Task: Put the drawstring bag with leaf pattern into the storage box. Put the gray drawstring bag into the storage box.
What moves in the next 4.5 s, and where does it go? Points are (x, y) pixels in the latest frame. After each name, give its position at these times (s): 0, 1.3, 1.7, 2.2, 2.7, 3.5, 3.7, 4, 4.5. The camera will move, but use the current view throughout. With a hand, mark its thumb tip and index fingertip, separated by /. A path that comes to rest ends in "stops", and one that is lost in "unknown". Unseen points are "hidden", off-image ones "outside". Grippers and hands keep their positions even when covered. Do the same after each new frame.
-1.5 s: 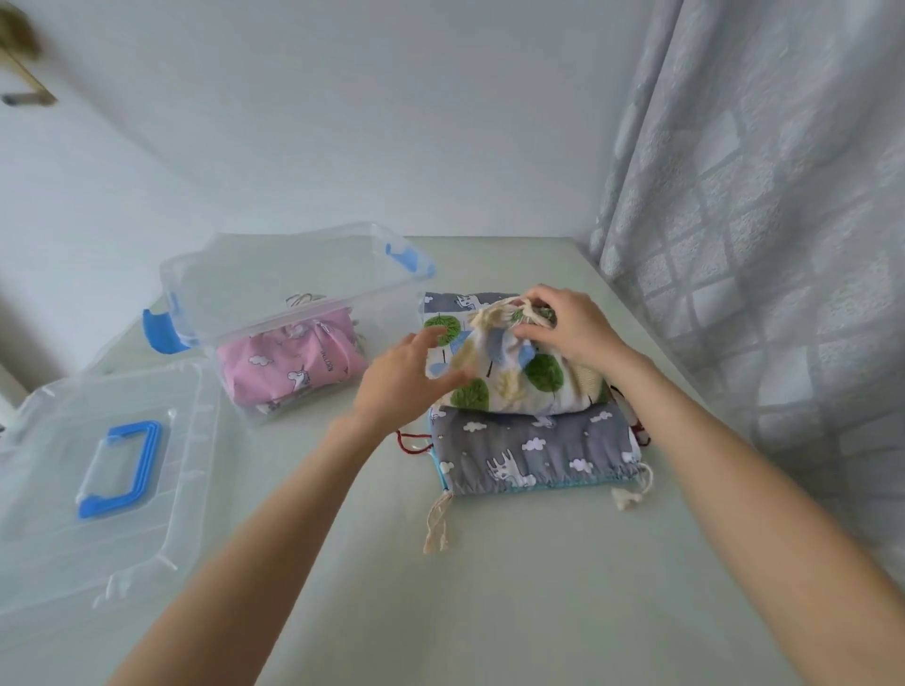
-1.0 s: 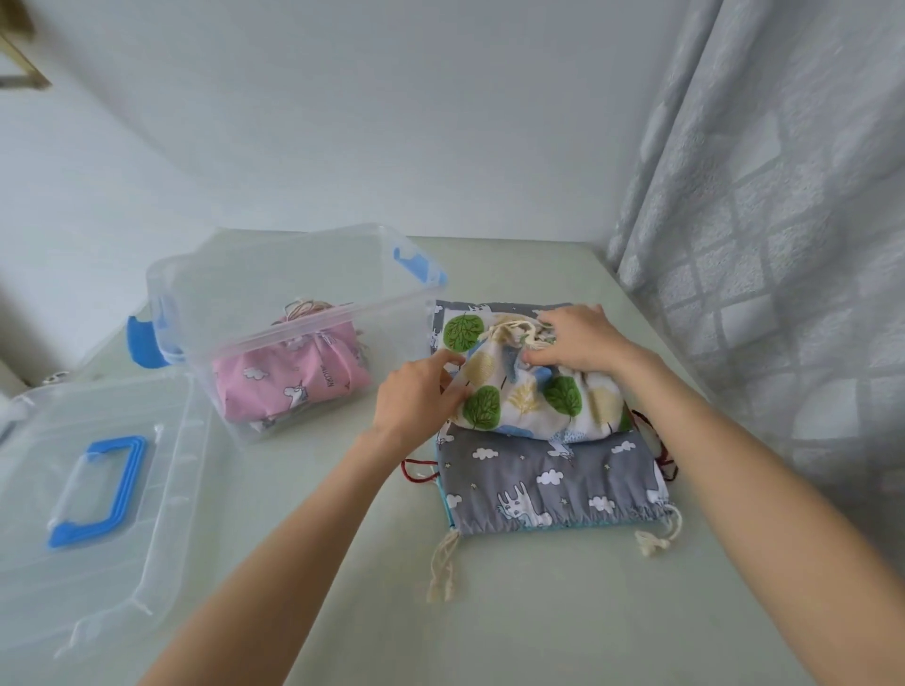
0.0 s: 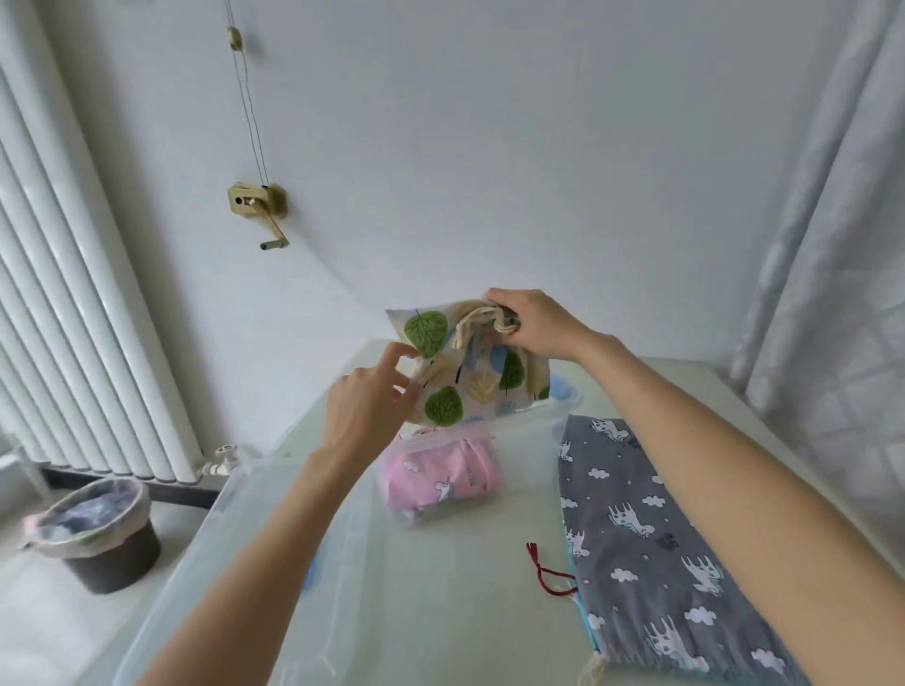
leaf-pattern drawstring bag: (470, 362) (449, 425) stops
gray unicorn-print drawstring bag: (658, 552) (692, 566) (699, 576) (711, 581) (694, 578) (702, 566) (690, 550) (688, 555) (670, 551)
left hand: (421, 378)/(416, 353) (602, 667)/(592, 621) (573, 616)/(573, 618) (533, 585)/(542, 589) (533, 591)/(540, 584) (550, 547)/(559, 571) (506, 511)/(526, 519) (498, 502)/(504, 529) (582, 586)/(553, 569)
right hand: (480, 343)/(483, 322) outside/(794, 637) (842, 677)/(843, 666) (885, 672)/outside (891, 655)/(886, 672) (898, 599)/(886, 619) (858, 595)/(848, 617) (860, 586)/(851, 609) (749, 648)/(763, 642)

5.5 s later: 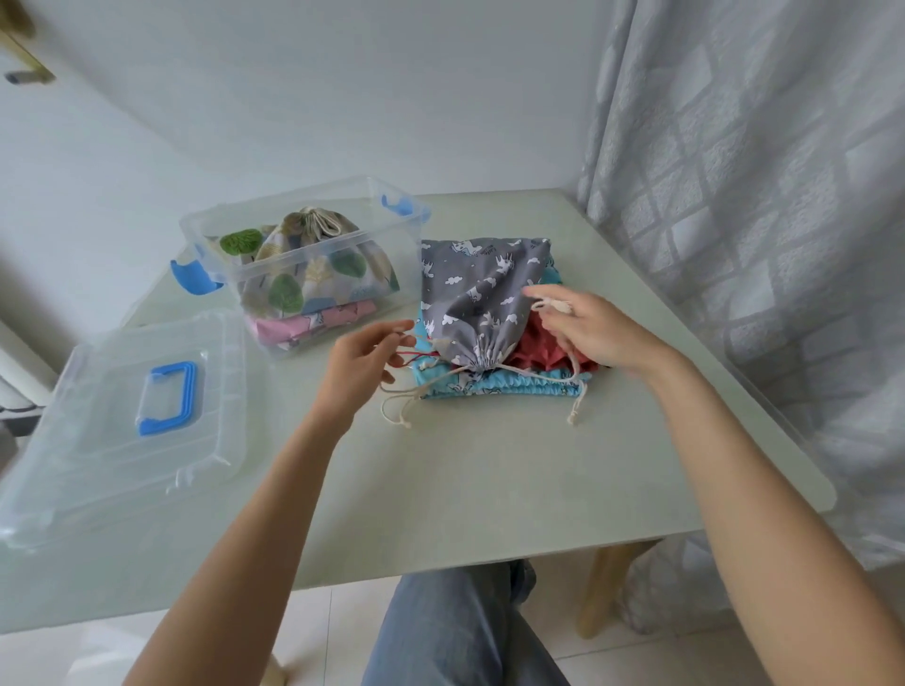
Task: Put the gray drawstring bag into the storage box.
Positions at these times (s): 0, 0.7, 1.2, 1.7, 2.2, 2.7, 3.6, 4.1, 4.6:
gray unicorn-print drawstring bag: (481, 297) (478, 271) (476, 265) (474, 272) (475, 269) (473, 273) (478, 283) (480, 282) (476, 274)
left hand: (392, 337)/(409, 325) (416, 273)/(419, 260) (443, 306)/(440, 291) (459, 342)/(462, 330) (460, 333)/(456, 321) (374, 276)/(387, 280) (390, 305)/(374, 306) (449, 353)/(444, 352) (421, 323)/(414, 336)
right hand: (540, 314)/(517, 291) (398, 333)/(391, 329) (458, 298)/(463, 292) (468, 305)/(465, 291) (453, 317)/(452, 291) (508, 278)/(501, 273) (514, 295)/(520, 286) (491, 352)/(491, 340) (488, 315)/(500, 330)

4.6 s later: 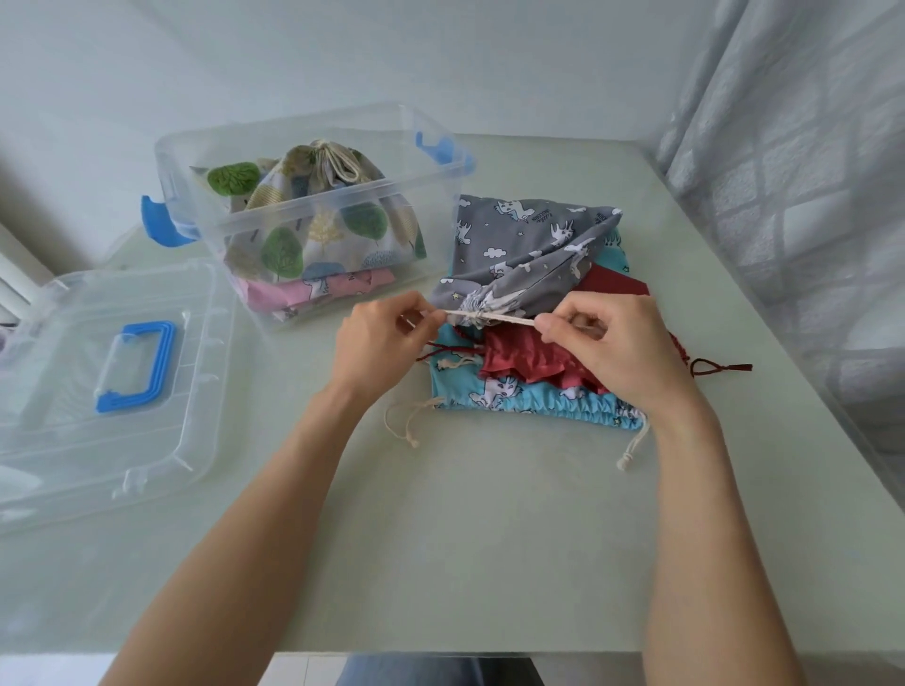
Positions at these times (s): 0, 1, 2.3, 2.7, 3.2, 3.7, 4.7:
left hand: (446, 311)/(435, 326) (480, 354)/(501, 309) (487, 321)/(479, 282) (493, 329)/(498, 314) (503, 320)/(505, 318) (494, 306)/(497, 296) (447, 307)/(455, 301)
right hand: (535, 317)/(547, 340) (504, 312)/(514, 297) (502, 301)/(494, 320) (503, 313)/(484, 320) (513, 321)/(512, 304) (523, 282)/(515, 298) (511, 309)/(519, 305)

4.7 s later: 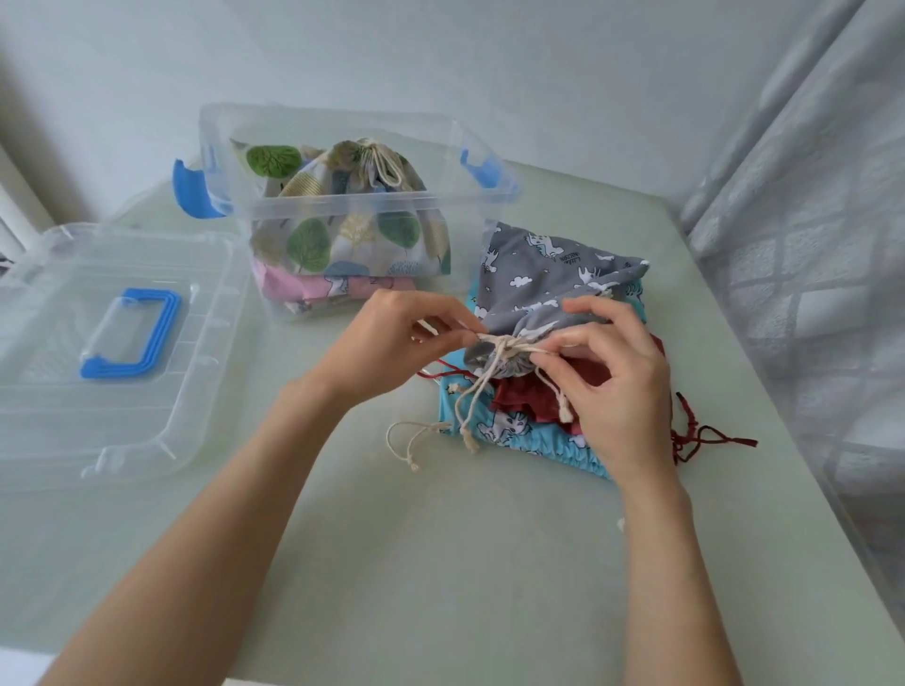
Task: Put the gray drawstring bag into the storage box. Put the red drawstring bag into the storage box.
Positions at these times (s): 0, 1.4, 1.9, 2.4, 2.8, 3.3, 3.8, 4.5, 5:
gray unicorn-print drawstring bag: (552, 286) (586, 291) (576, 284) (630, 244) (559, 116) (395, 161) (387, 195) (374, 191) (374, 191)
red satin drawstring bag: (552, 393) (552, 393) (552, 393) (552, 393) (552, 393) (552, 393) (552, 393) (552, 393) (583, 364)
left hand: (474, 333)/(483, 328) (540, 332)/(554, 325) (541, 306)/(561, 242) (581, 228)/(615, 211) (523, 189)/(547, 131) (367, 160)/(370, 129) (387, 195)/(383, 141) (496, 325)/(509, 298) (486, 383)/(497, 371)
right hand: (540, 347)/(548, 345) (589, 361)/(593, 329) (588, 277)/(586, 259) (667, 230)/(672, 212) (628, 89)/(622, 69) (412, 126)/(406, 120) (395, 180)/(389, 156) (568, 325)/(556, 319) (688, 467)/(663, 428)

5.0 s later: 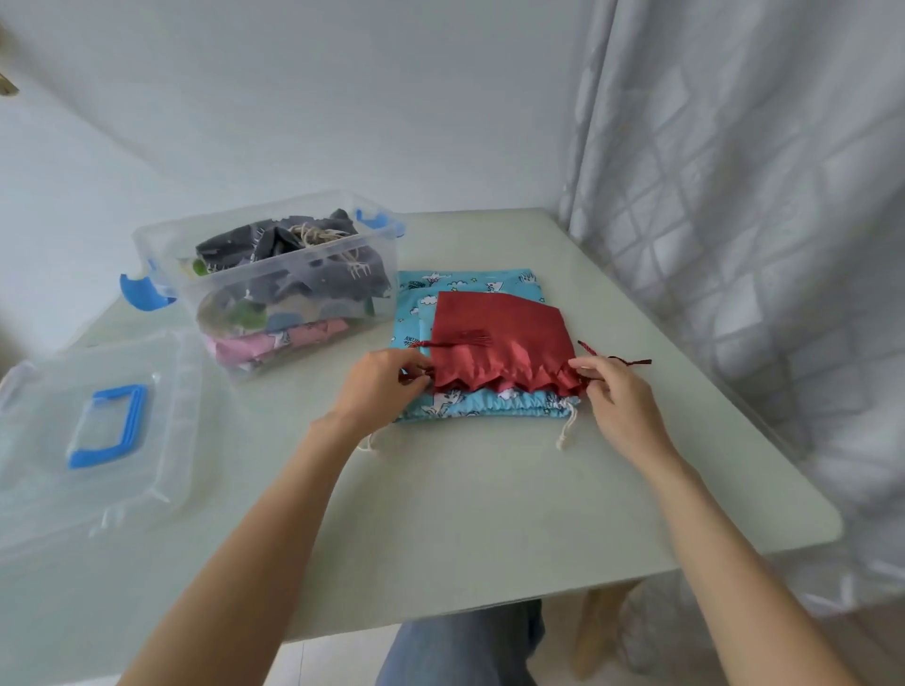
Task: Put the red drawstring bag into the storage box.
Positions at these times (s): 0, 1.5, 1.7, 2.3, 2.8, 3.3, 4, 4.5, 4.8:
red satin drawstring bag: (501, 342) (504, 359) (507, 364) (494, 353) (486, 351) (475, 350) (464, 357) stops
left hand: (422, 376)/(429, 365) (379, 344)/(374, 359) (389, 351)/(379, 370) (355, 305)/(362, 321) (378, 319)/(378, 350) (373, 320)/(377, 344) (401, 280)/(393, 297) (444, 246)/(437, 241) (431, 313)/(446, 301)
right hand: (596, 388)/(569, 366) (578, 368)/(586, 389) (569, 389)/(602, 412) (598, 300)/(593, 320) (564, 302)/(587, 343) (502, 271)/(476, 287) (456, 326)/(463, 306) (442, 296)/(434, 298) (455, 297)/(452, 293)

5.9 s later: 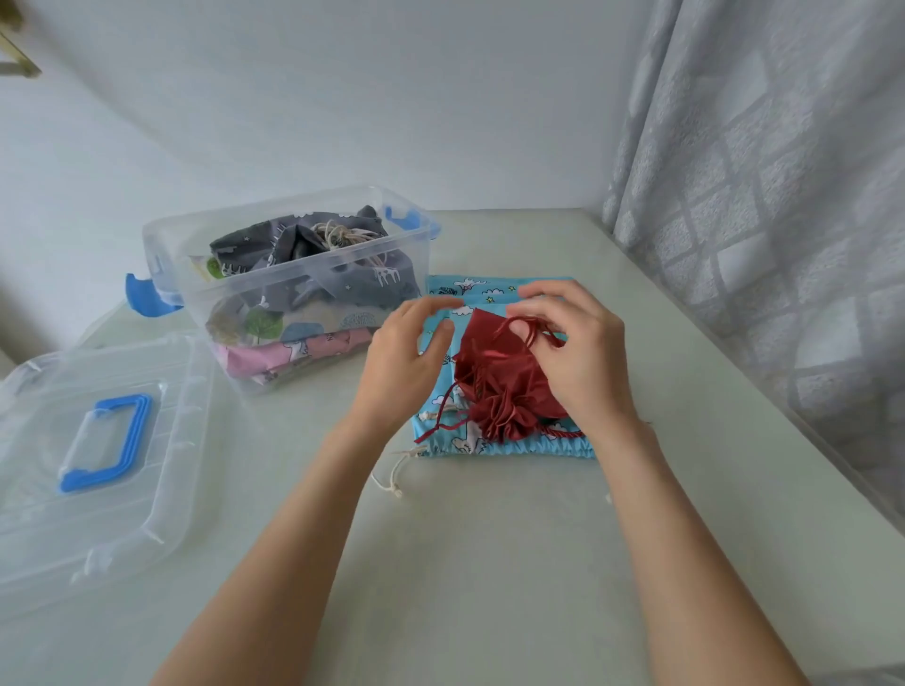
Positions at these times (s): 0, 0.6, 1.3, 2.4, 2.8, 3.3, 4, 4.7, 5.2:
red satin drawstring bag: (509, 379) (502, 379) (513, 354) (508, 369) (508, 363) (527, 375) (505, 378) (513, 381) (494, 379)
left hand: (447, 317)/(464, 303) (444, 310)/(458, 312) (408, 303)/(411, 316) (448, 335)/(465, 357) (452, 351)/(447, 355) (488, 378)/(471, 387) (429, 380)/(422, 353) (463, 385)/(459, 399) (439, 348)/(435, 395)
right hand: (518, 318)/(513, 308) (500, 328)/(501, 325) (565, 329)/(572, 345) (572, 299)/(575, 322) (568, 301)/(576, 321) (592, 399)/(606, 417) (540, 398)/(544, 392) (559, 394)/(574, 414) (501, 331)/(488, 351)

